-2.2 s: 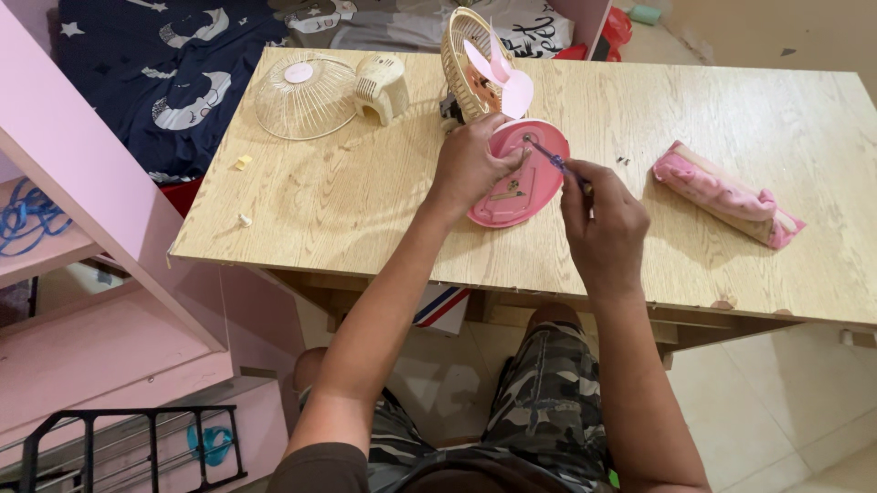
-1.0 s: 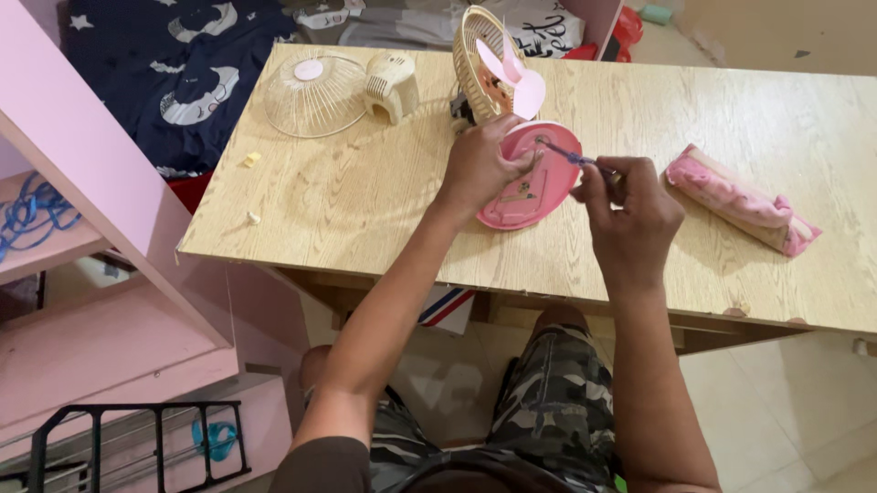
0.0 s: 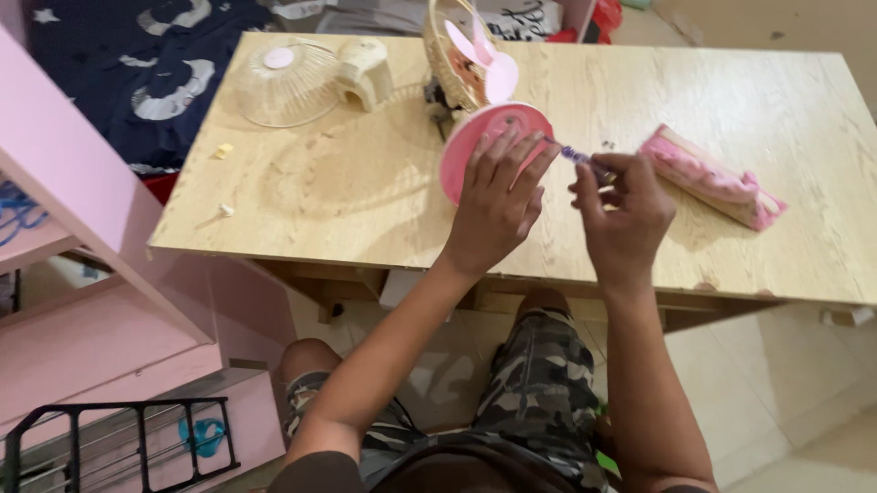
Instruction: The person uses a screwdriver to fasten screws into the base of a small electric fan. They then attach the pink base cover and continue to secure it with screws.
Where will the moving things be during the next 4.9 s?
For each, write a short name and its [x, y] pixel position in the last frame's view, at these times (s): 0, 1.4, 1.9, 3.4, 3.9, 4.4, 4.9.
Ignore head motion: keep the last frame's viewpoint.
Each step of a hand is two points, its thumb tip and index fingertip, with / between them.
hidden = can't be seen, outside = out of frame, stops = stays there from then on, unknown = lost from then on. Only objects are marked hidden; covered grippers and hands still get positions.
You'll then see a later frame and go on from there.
blue-handled screwdriver: [575, 156] [660, 181] [627, 242] [547, 278] [514, 260] [496, 237] [495, 232]
small metal screw: hidden hidden hidden [498, 235] [485, 208] [469, 194] [466, 189]
left hand: [537, 188]/[553, 142] [605, 146]/[598, 144] [555, 208]/[564, 194] [487, 234]/[502, 228] [482, 202]/[494, 210] [467, 194]/[479, 205] [465, 194]/[479, 200]
right hand: [580, 163]/[593, 161] [670, 194]/[680, 193] [640, 262]/[663, 262] [557, 293]/[573, 290] [516, 276]/[530, 276] [500, 253]/[514, 254] [500, 246]/[513, 245]

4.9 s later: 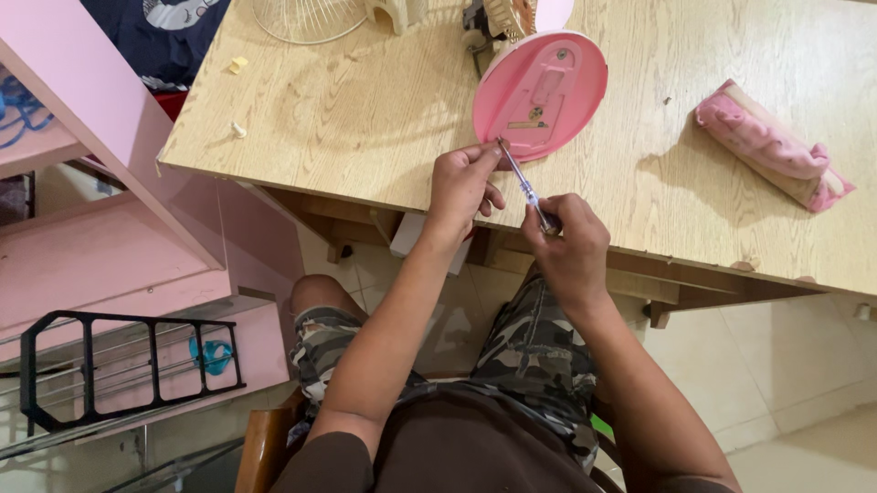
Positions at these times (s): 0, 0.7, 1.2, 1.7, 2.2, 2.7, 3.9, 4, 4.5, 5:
blue-handled screwdriver: [528, 190] [530, 183] [531, 177] [532, 173] [534, 174] [529, 171] stops
left hand: [497, 145]/[512, 153] [499, 150]/[513, 151] [496, 148]/[511, 154] [500, 140]/[499, 133] [498, 136]/[495, 137] stops
right hand: [531, 207]/[546, 207] [535, 200]/[550, 204] [535, 190]/[551, 194] [540, 185]/[553, 186] [541, 186]/[554, 186] [535, 186]/[547, 182] [537, 183]/[548, 179] [536, 182]/[548, 179] [531, 187]/[544, 182] [530, 189]/[538, 186]

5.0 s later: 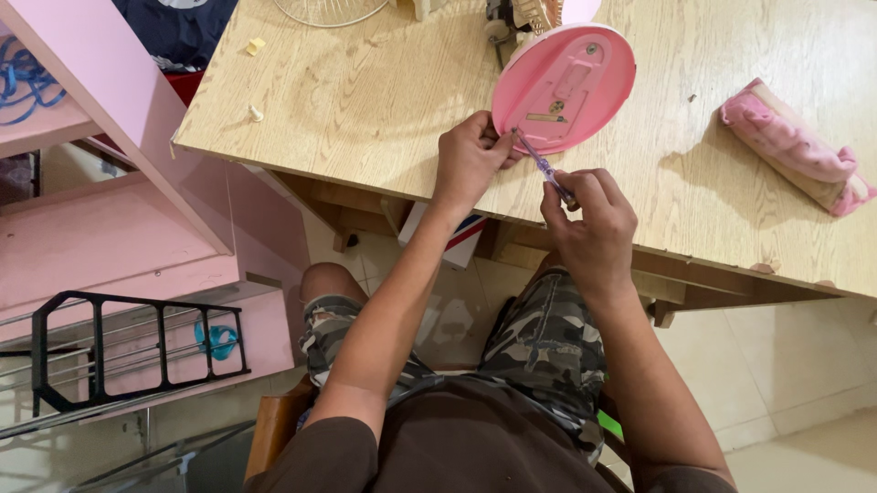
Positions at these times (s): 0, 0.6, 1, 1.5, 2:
right hand: [549, 185]/[559, 182] [548, 187]/[558, 181] [548, 188]/[556, 182] [547, 189]/[560, 193] [549, 175]/[562, 158]

